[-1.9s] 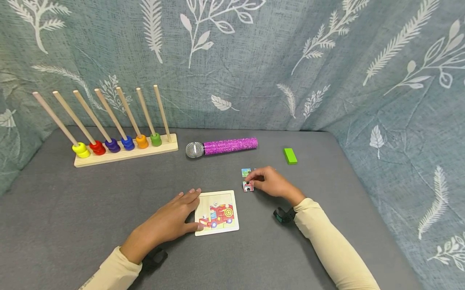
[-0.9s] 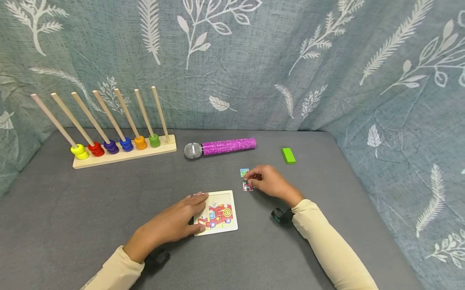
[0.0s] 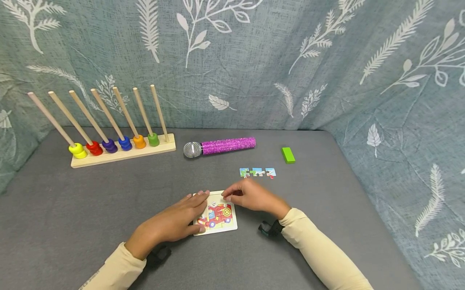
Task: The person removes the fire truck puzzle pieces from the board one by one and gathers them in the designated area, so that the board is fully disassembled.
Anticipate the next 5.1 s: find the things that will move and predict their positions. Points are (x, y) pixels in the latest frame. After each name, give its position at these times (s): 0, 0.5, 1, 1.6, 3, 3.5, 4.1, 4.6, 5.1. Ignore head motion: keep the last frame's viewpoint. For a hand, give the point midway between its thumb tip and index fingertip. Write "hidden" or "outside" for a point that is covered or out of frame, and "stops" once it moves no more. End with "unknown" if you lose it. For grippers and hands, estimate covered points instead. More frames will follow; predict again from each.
red and blue truck cab puzzle piece: (214, 211) (214, 211) (214, 211) (214, 211) (214, 211) (216, 209) (230, 198) (243, 192) (256, 186)
right hand: (217, 197) (212, 197) (209, 200) (208, 200) (203, 205) (208, 200) (220, 191) (234, 184) (246, 179)

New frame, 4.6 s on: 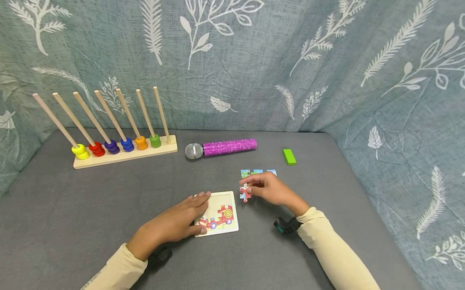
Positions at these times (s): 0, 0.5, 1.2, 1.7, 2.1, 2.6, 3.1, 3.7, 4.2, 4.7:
red and blue truck cab puzzle piece: (245, 193) (258, 187) (262, 186) (262, 186) (263, 185) (262, 187) hidden hidden (261, 186) (261, 186)
right hand: (235, 185) (248, 180) (252, 179) (252, 179) (252, 178) (252, 177) (241, 185) (228, 196) (221, 199) (217, 201)

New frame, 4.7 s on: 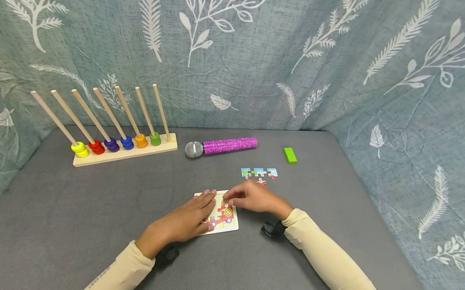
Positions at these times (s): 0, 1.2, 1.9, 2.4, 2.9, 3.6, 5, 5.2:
red puzzle piece with yellow hose reel: (227, 212) (227, 212) (227, 211) (226, 211) (226, 212) (226, 208) (256, 185) (263, 185)
right hand: (217, 199) (214, 202) (216, 207) (217, 207) (217, 207) (216, 201) (247, 180) (252, 179)

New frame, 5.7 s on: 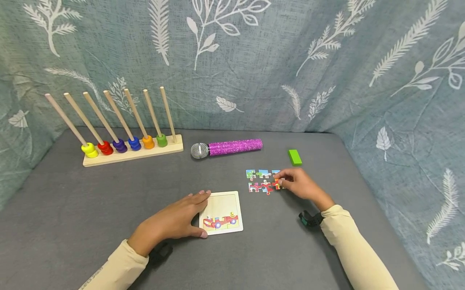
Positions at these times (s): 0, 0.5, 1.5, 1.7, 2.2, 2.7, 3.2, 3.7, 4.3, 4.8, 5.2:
right hand: (267, 179) (266, 181) (262, 183) (255, 185) (241, 191) (229, 197) (216, 208) (208, 212) (204, 214) stops

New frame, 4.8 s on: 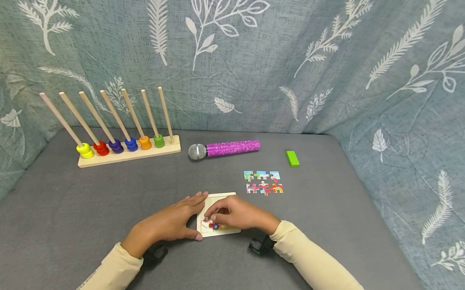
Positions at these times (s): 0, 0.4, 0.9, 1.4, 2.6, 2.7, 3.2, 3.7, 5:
truck front bumper puzzle piece: (206, 226) (206, 225) (206, 226) (209, 226) (245, 207) (249, 205) (253, 202) (254, 202) hidden
right hand: (202, 216) (200, 216) (198, 224) (198, 219) (234, 199) (238, 197) (243, 195) (245, 195) (228, 202)

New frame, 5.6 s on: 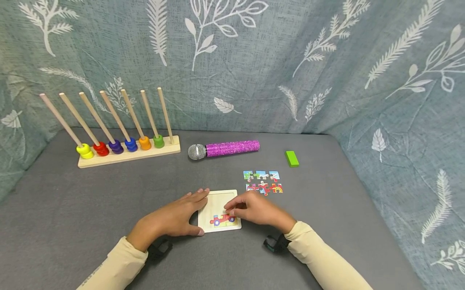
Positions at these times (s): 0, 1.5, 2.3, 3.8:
truck front wheel puzzle piece: (218, 222) (217, 221) (218, 222) (253, 205)
right hand: (219, 210) (214, 213) (212, 215) (245, 198)

